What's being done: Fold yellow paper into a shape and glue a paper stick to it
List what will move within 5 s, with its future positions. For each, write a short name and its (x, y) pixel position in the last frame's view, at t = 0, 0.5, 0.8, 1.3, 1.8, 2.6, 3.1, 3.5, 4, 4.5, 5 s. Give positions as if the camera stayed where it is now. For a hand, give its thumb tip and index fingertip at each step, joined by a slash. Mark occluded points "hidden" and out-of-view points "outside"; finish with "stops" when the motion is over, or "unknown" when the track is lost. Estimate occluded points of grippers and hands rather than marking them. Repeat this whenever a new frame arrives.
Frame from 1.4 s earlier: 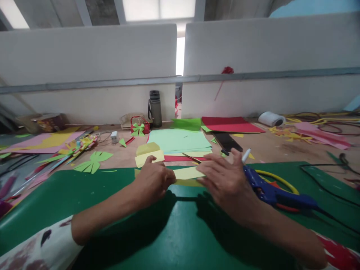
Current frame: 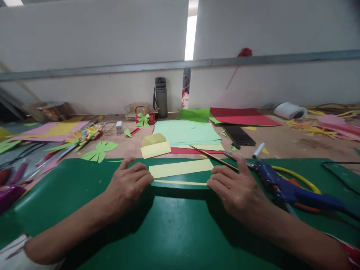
narrow folded yellow paper strip: (181, 183) (182, 197) (184, 199) (179, 203) (185, 200) (186, 200) (187, 200) (187, 200) (187, 201) (180, 199) (180, 201)
left hand: (147, 177)/(151, 183) (130, 193)/(133, 199) (164, 212)/(171, 201) (173, 205)/(176, 213) (174, 195)/(171, 208) (174, 192)/(167, 204) (175, 195)/(167, 205) (174, 193)/(167, 204) (170, 191)/(170, 197) (173, 203)/(193, 201) (163, 199)/(178, 203)
right hand: (216, 181)/(213, 192) (212, 195)/(207, 204) (207, 200)/(202, 207) (210, 202)/(214, 214) (212, 195)/(218, 208) (216, 193)/(220, 204) (220, 194)/(223, 207) (218, 193)/(221, 203) (219, 193)/(213, 195) (207, 208)/(189, 199) (234, 212)/(219, 204)

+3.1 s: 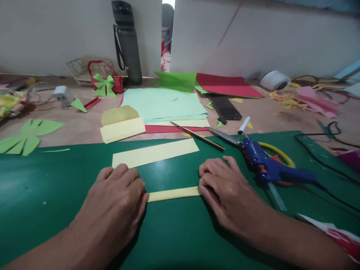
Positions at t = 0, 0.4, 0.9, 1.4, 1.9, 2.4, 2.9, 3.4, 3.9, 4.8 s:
narrow folded yellow paper strip: (164, 195) (164, 195) (165, 194) (155, 195) (156, 196) (144, 200) (145, 198) (147, 197) (151, 203) (161, 199)
left hand: (148, 191)/(137, 204) (147, 189)/(138, 203) (141, 187)/(143, 191) (146, 200)/(172, 194) (132, 198)/(153, 197) (131, 197)/(149, 198) (131, 197)/(150, 199) (132, 198)/(149, 200) (136, 198)/(156, 199) (131, 201)/(124, 212)
right hand: (204, 182)/(207, 196) (203, 181)/(204, 191) (204, 180)/(196, 181) (189, 201)/(166, 193) (219, 202)/(202, 191) (181, 197)/(184, 211) (162, 206)/(178, 208) (193, 197)/(210, 207) (204, 197)/(216, 214) (168, 198)/(177, 202)

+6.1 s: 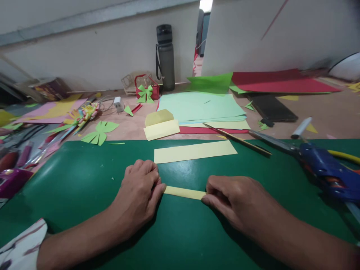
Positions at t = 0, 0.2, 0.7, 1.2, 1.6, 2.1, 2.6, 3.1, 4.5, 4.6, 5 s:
narrow folded yellow paper strip: (196, 195) (196, 195) (196, 195) (198, 196) (198, 196) (197, 196) (197, 198) (201, 197) (203, 196) (206, 196) (211, 186)
left hand: (163, 182)/(158, 191) (163, 181)/(158, 190) (164, 183)/(158, 192) (163, 184)/(192, 191) (168, 188)/(195, 203) (145, 186)/(163, 193) (190, 195)/(175, 209) (197, 200)/(178, 201) (186, 207)/(188, 205) (188, 207)/(190, 203) (200, 189)/(196, 193)
right hand: (205, 196)/(216, 204) (204, 196)/(215, 203) (205, 196)/(215, 203) (206, 196)/(216, 202) (206, 196)/(215, 203) (205, 196)/(214, 203) (205, 196)/(213, 203) (211, 197)/(217, 203) (217, 196)/(220, 203) (230, 201)/(224, 206) (230, 192)/(225, 197)

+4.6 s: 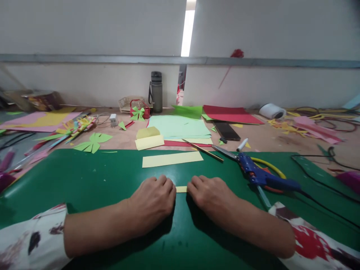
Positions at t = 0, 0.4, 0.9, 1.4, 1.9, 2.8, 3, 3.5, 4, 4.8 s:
narrow folded yellow paper strip: (181, 189) (185, 181) (180, 165) (185, 143) (183, 157) (181, 165) (179, 151) (184, 167) (178, 141) (187, 141)
left hand: (168, 196)/(170, 196) (177, 183)/(174, 187) (169, 169)/(173, 175) (150, 145)/(153, 152) (169, 156)/(173, 161) (169, 168)/(175, 171) (163, 152)/(169, 159) (175, 166)/(177, 172) (140, 139)/(144, 146) (166, 164)/(165, 166)
right hand: (197, 191)/(194, 196) (196, 183)/(194, 188) (192, 168)/(188, 175) (212, 143)/(207, 149) (201, 158)/(197, 166) (197, 167)/(191, 172) (204, 163)/(197, 167) (196, 166)/(195, 171) (219, 148)/(212, 152) (193, 160)/(193, 164)

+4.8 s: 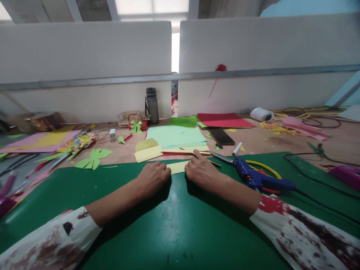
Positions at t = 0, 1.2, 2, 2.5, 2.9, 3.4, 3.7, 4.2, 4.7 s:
wide yellow paper strip: (173, 169) (171, 198) (171, 195) stops
left hand: (165, 174)/(164, 177) (168, 199)/(165, 210) (167, 190)/(161, 202) (165, 191)/(159, 202) (165, 191)/(159, 201) (164, 191)/(159, 202) stops
right hand: (191, 168)/(191, 172) (194, 199)/(201, 207) (194, 189)/(199, 198) stops

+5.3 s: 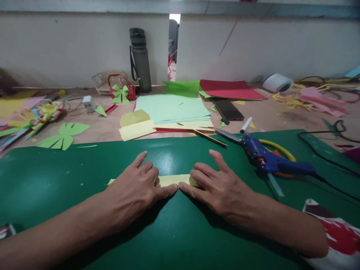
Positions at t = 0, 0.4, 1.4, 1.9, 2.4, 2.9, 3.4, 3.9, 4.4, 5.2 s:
left hand: (158, 187)/(178, 185) (158, 187)/(175, 187) (161, 189)/(179, 189) (158, 183)/(166, 185) (158, 186)/(155, 195) (137, 181)/(135, 188) (134, 176)/(127, 187) (132, 179)/(126, 187) stops
right hand: (195, 189)/(180, 184) (201, 190)/(189, 185) (196, 195)/(186, 187) (184, 182)/(181, 185) (181, 183)/(184, 191) (176, 177)/(183, 188) (176, 176)/(183, 186) (176, 176)/(183, 185) (175, 177)/(184, 185) (196, 186)/(188, 181)

